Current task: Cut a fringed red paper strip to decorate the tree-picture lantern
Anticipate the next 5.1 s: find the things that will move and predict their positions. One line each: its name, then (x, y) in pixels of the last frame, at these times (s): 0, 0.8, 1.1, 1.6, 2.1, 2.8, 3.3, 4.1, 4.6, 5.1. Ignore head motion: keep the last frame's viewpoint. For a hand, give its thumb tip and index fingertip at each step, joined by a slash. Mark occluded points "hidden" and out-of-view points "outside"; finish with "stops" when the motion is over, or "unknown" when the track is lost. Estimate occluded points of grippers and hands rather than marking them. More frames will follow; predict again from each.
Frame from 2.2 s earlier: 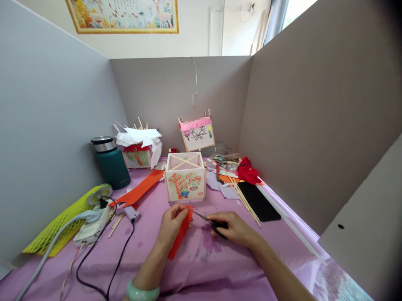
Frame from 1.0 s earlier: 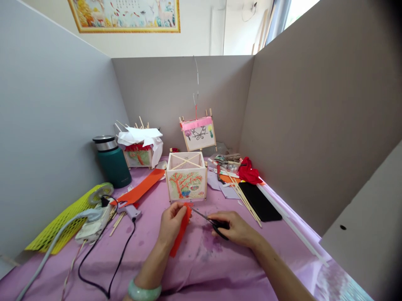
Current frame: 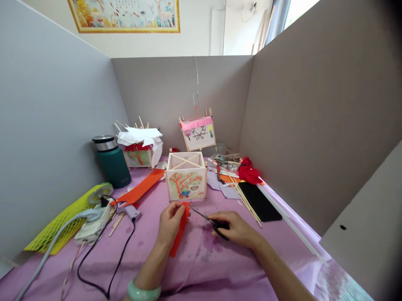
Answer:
left hand: (187, 205)/(186, 210) (192, 208)/(190, 211) (192, 208)/(190, 211) (192, 209)/(190, 211) (190, 208)/(189, 212) (190, 210)/(189, 214) (190, 210)/(190, 214) (187, 206)/(183, 207) (193, 210)/(188, 211) (194, 210)/(191, 212)

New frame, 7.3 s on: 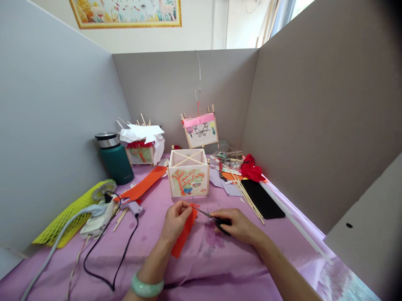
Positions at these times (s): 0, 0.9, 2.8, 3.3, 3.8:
red-handled pruning shears: (220, 163) (220, 163) (219, 157) (241, 143) (244, 136)
left hand: (194, 208)/(192, 210) (192, 204)/(189, 207) (182, 205)/(181, 201) (182, 204)/(183, 203) (187, 193)/(187, 189)
right hand: (217, 227)/(208, 221) (217, 230)/(209, 221) (218, 166)/(222, 165) (241, 149)/(242, 155) (246, 147)/(246, 155)

